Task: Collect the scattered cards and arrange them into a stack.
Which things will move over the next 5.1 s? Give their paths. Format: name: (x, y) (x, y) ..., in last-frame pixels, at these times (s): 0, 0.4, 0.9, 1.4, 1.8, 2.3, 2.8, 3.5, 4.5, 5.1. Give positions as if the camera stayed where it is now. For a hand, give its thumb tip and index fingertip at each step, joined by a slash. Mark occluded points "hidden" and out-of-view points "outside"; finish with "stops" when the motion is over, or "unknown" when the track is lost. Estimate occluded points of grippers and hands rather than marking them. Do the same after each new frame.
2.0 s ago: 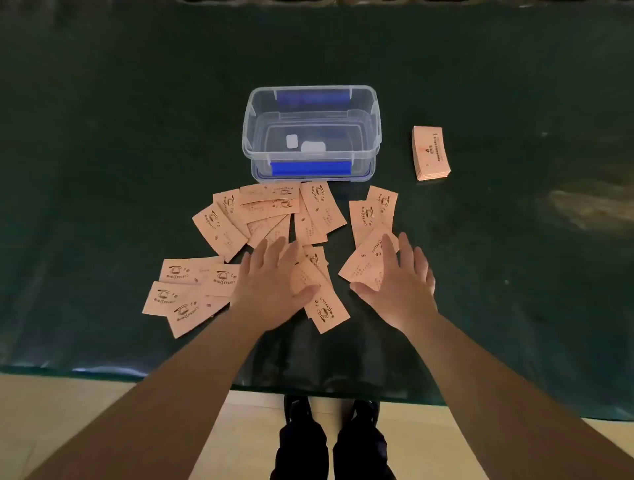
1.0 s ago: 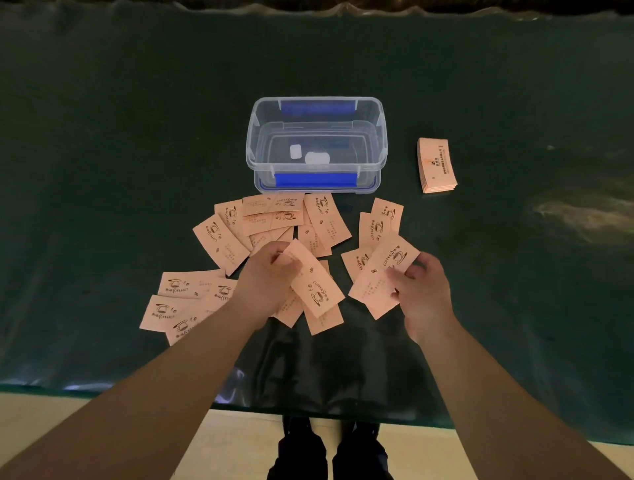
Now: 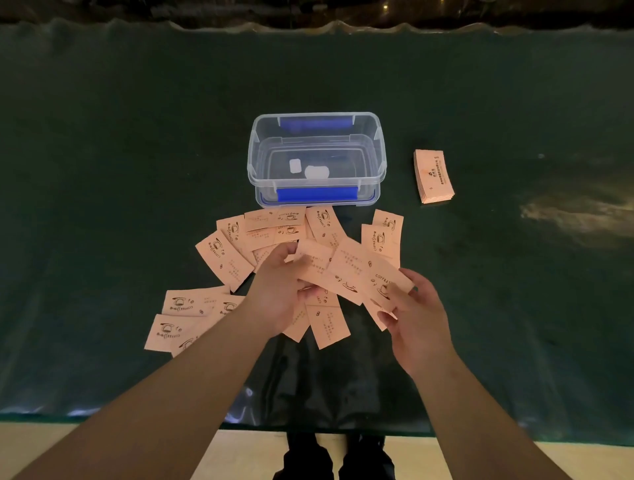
pink printed card: (369, 273) (326, 292) (302, 292) (312, 280) hidden hidden hidden hidden hidden hidden
pink printed card: (375, 290) (375, 290) (373, 290) (327, 311) (286, 297) (278, 292) hidden hidden hidden hidden
pink printed card: (326, 315) (326, 315) (326, 315) (326, 315) (326, 315) (340, 302) (309, 306) (299, 273) hidden hidden
pink printed card: (379, 244) (379, 244) (379, 244) (379, 244) (379, 244) (379, 244) (379, 244) (391, 254) (308, 292) (311, 278)
pink printed card: (390, 224) (390, 224) (390, 224) (390, 224) (390, 224) (390, 224) (390, 224) (390, 224) (379, 244) (372, 251)
left hand: (310, 261)/(308, 246) (327, 264)/(335, 260) (302, 255)/(312, 259) (321, 260)/(342, 276) (300, 281)/(303, 265) (278, 256)/(293, 264) (324, 270)/(342, 282) (317, 256)/(324, 256) (324, 268)/(332, 268) (289, 232)/(340, 252)
right hand: (387, 286)/(397, 270) (327, 302)/(331, 297) (381, 309)/(394, 300) (347, 278)/(333, 268) (343, 284)/(359, 282) (357, 307)/(361, 295) (324, 281)/(325, 264) (395, 274)/(394, 263) (378, 258)/(394, 254) (380, 278)/(378, 258)

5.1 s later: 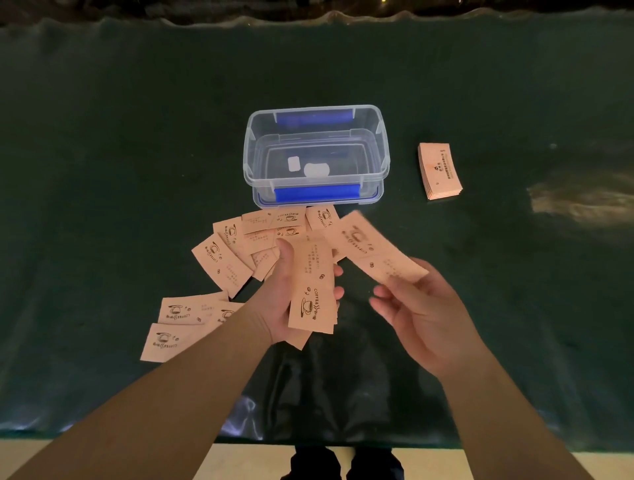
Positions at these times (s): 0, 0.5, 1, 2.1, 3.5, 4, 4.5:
pink printed card: (376, 252) (308, 328) (269, 345) (220, 291) (237, 299) (269, 302) (295, 295)
pink printed card: hidden hidden hidden (291, 320) (300, 317) (343, 303) (346, 254)
left hand: (288, 234)/(342, 254) (318, 265)/(344, 272) (309, 296)/(324, 285) (256, 297)/(272, 273) (266, 287)/(272, 266) (273, 264)/(299, 269) (278, 253)/(321, 252)
right hand: (386, 281)/(383, 261) (323, 272)/(315, 257) (293, 309)/(308, 290) (282, 314)/(287, 279) (298, 323)/(322, 282) (359, 271)/(357, 263) (362, 267)/(382, 245)

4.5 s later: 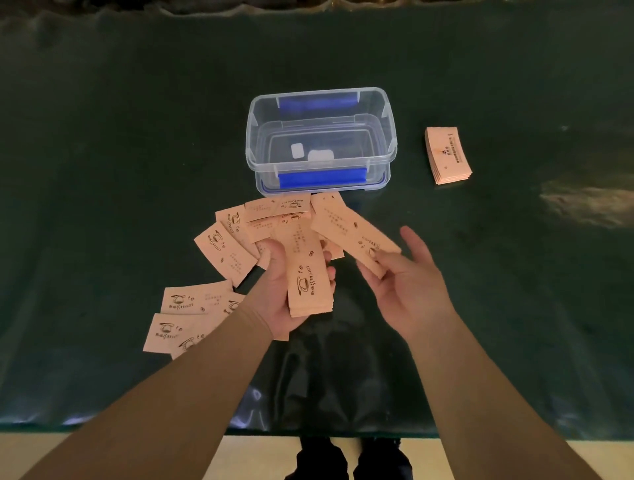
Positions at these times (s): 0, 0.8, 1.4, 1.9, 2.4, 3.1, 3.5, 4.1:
pink printed card: (355, 238) (289, 269) (294, 267) hidden hidden hidden hidden hidden
pink printed card: (329, 202) (333, 213) (351, 260) (294, 288) (285, 282) (296, 281) (302, 279) hidden
pink printed card: (318, 237) (318, 237) (318, 237) (320, 227) (346, 243) (352, 289) (357, 291) (317, 291)
left hand: (284, 236)/(328, 237) (298, 254)/(300, 242) (276, 232)/(308, 233) (316, 286)/(333, 270) (296, 281)/(301, 253) (287, 256)/(329, 252) (293, 261)/(330, 253) (328, 286)/(342, 269)
right hand: (371, 251)/(392, 228) (330, 230)/(364, 216) (375, 264)/(375, 241) (330, 223)/(329, 226) (347, 253)/(352, 246) (378, 293)/(381, 253) (376, 256)/(374, 244) (342, 258)/(339, 249)

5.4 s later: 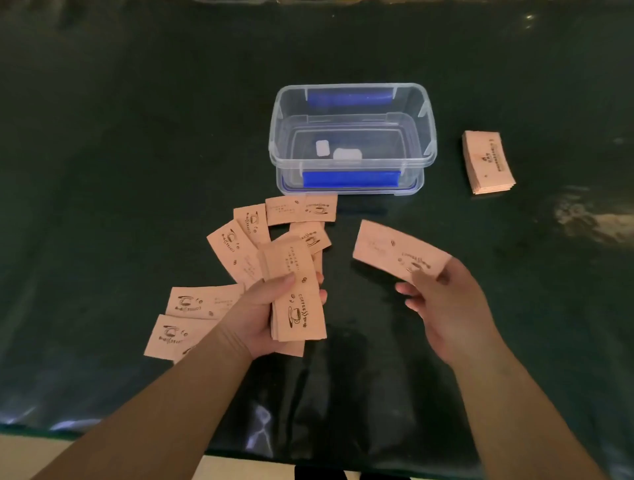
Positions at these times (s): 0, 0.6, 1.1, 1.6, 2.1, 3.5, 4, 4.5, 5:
pink printed card: (295, 290) (354, 271) (335, 303) (326, 291) hidden hidden hidden hidden hidden
pink printed card: (401, 252) (406, 278) (369, 294) (379, 282) (349, 310) (397, 287) (389, 279) stops
pink printed card: (253, 317) (253, 317) (253, 317) (253, 317) (253, 317) (278, 319) (358, 278) (242, 281) (246, 274)
pink printed card: (305, 239) (305, 239) (305, 239) (305, 239) (305, 239) (305, 239) (305, 239) (305, 239) (289, 258)
left hand: (304, 282)/(317, 259) (364, 270)/(389, 256) (352, 286)/(363, 261) (336, 287)/(351, 262) (364, 307)/(374, 281) (278, 344)/(291, 301) (346, 308)/(333, 203) (251, 279)/(257, 256) (246, 292)/(258, 264)
right hand: (418, 275)/(412, 252) (442, 262)/(438, 250) (394, 305)/(407, 289) (391, 310)/(380, 315) (355, 329)/(364, 333) (411, 275)/(426, 270) (370, 292)/(369, 284) (302, 251)/(311, 244) (298, 253)/(329, 226)

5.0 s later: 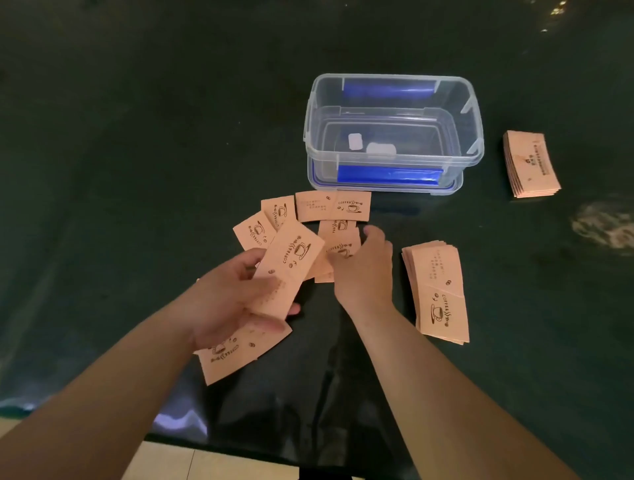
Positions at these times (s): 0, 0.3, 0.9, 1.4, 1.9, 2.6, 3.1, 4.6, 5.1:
pink printed card: (286, 270) (264, 255) (337, 290) (356, 275) hidden hidden hidden hidden hidden
pink printed card: (332, 255) (355, 260) (384, 274) (398, 272) (268, 280) (274, 255) hidden hidden hidden
pink printed card: (338, 236) (338, 236) (338, 236) (335, 243) (332, 249) (391, 265) (339, 303) (319, 280) hidden
pink printed card: (333, 206) (333, 206) (333, 206) (333, 206) (333, 206) (333, 206) (333, 206) (356, 275) (240, 281)
left hand: (279, 287)/(291, 260) (258, 278)/(244, 255) (327, 247)/(331, 224) (322, 230)/(349, 225) (270, 271)/(287, 260) (241, 214)/(289, 223) (340, 262)/(368, 267) (302, 224)/(345, 225) (245, 246)/(253, 224)
right hand: (329, 250)/(363, 223) (376, 255)/(375, 244) (411, 259)/(414, 239) (410, 289)/(408, 288) (315, 263)/(353, 255) (422, 267)/(435, 255) (348, 255)/(349, 256) (366, 299)/(367, 295) (284, 263)/(298, 251)

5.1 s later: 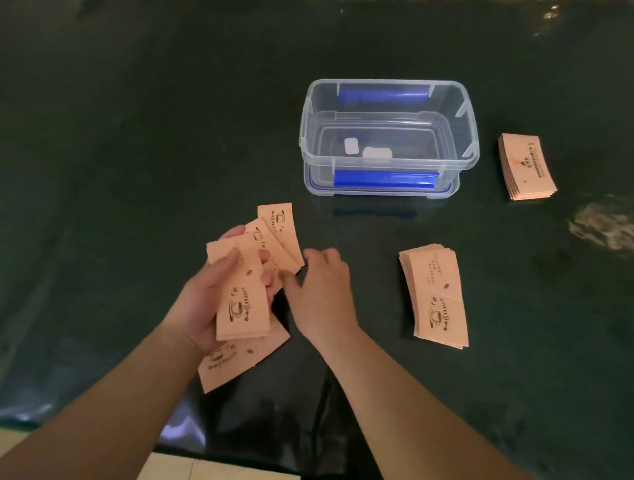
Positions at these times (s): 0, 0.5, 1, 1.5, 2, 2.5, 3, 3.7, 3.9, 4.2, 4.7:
pink printed card: (270, 250) (319, 246) (323, 306) (227, 281) (264, 269) hidden hidden hidden hidden hidden hidden
pink printed card: (282, 232) (282, 232) (282, 232) (276, 232) (328, 301) (252, 258) (254, 249) (297, 274) (298, 280) hidden hidden
pink printed card: (243, 354) (243, 354) (243, 354) (243, 354) (243, 354) (243, 354) (314, 296) (346, 281) (335, 303) (275, 269) (260, 247)
left hand: (244, 252)/(252, 229) (226, 235)/(251, 232) (334, 256)/(371, 277) (239, 262)/(247, 224) (260, 216)/(296, 222) (266, 238)/(284, 203) (257, 214)/(271, 189) (288, 214)/(324, 224) (301, 225)/(337, 241) (291, 252)/(309, 215) (268, 222)/(280, 189)
right hand: (284, 268)/(298, 256) (329, 266)/(322, 244) (341, 276)/(328, 250) (282, 249)/(302, 236) (340, 263)/(347, 249) (311, 255)/(318, 245) (318, 296)/(322, 291) (386, 280)/(368, 259) (361, 249)/(358, 233) (337, 231)/(337, 217) (237, 339)/(243, 297)

